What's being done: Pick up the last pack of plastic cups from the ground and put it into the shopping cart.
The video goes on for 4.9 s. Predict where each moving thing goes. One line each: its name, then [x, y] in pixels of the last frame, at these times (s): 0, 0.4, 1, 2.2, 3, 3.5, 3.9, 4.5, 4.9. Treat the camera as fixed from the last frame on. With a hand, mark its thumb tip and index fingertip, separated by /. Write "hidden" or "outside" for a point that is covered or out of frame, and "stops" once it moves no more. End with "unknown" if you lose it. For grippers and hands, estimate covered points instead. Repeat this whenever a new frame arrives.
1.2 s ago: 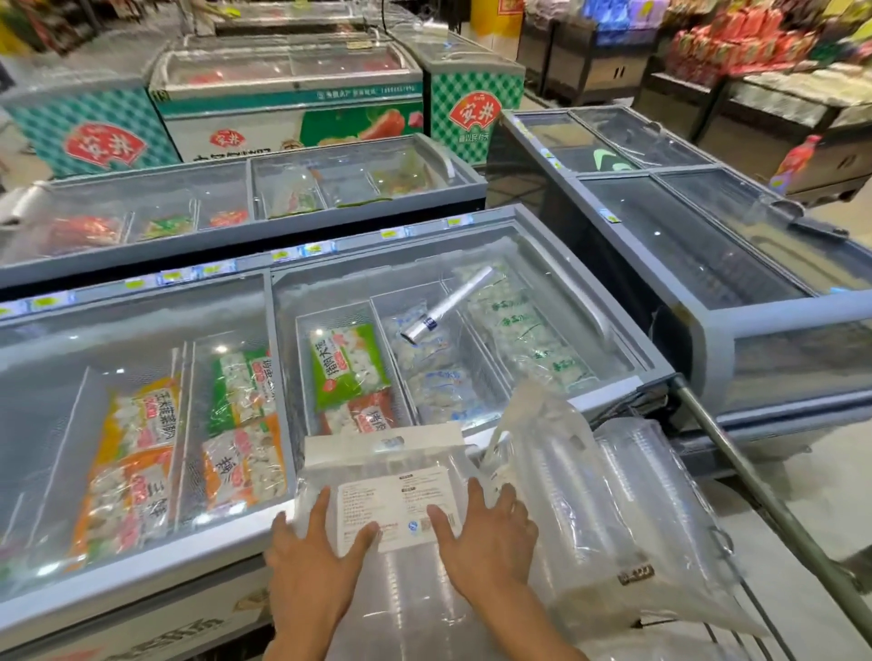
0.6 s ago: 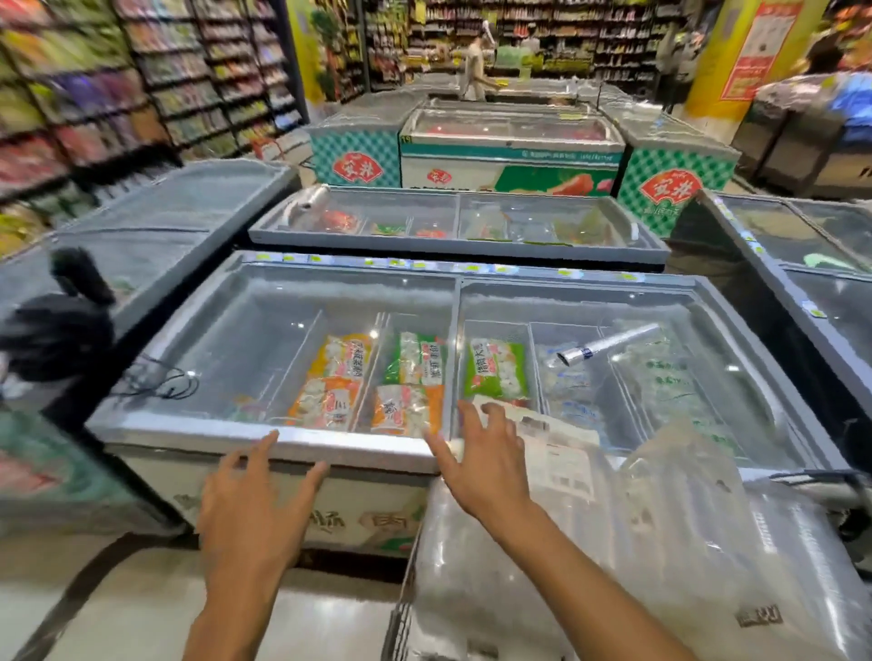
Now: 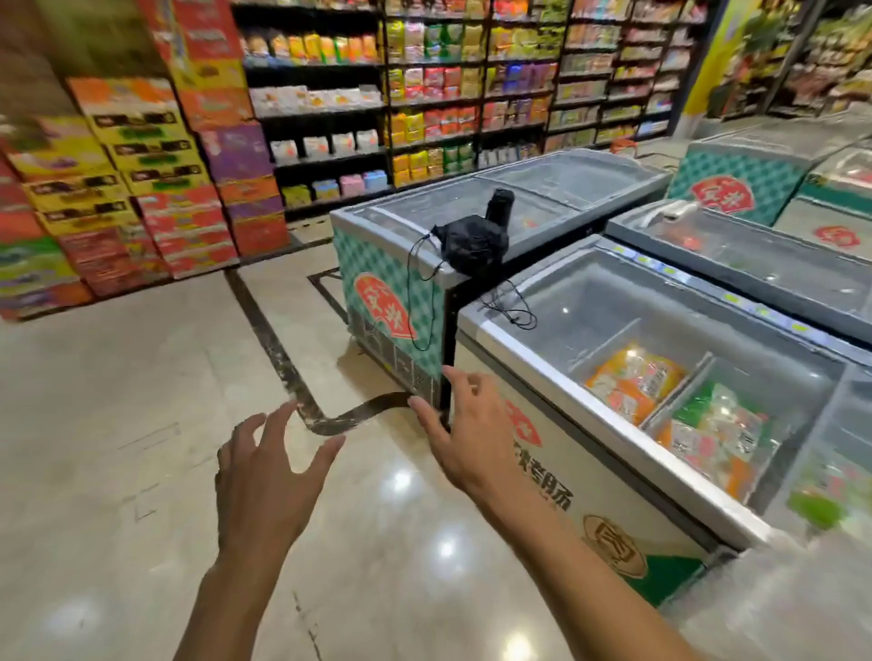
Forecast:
left hand: [335, 434]/[292, 401] [81, 474]/[12, 467] outside outside outside outside outside outside outside
right hand: [415, 394]/[443, 370] [202, 387]/[230, 364] outside outside outside outside outside outside outside

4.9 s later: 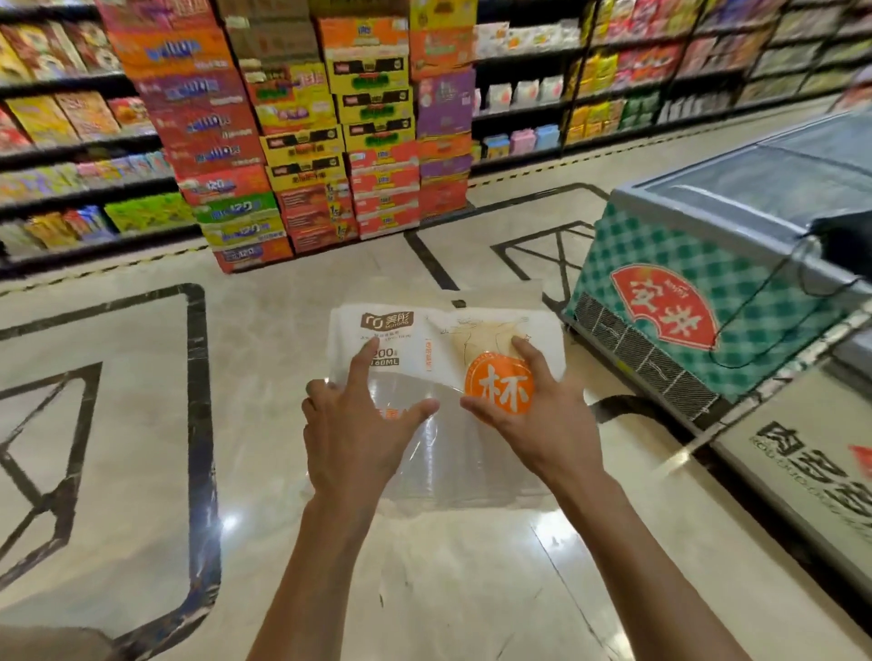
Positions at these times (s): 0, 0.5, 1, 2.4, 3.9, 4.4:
clear pack of plastic cups with orange circle label: [447, 398] [645, 352] outside hidden outside hidden
left hand: [440, 394]/[371, 334] [654, 336]/[609, 277] outside unknown
right hand: [464, 396]/[519, 335] [671, 351]/[747, 333] outside unknown

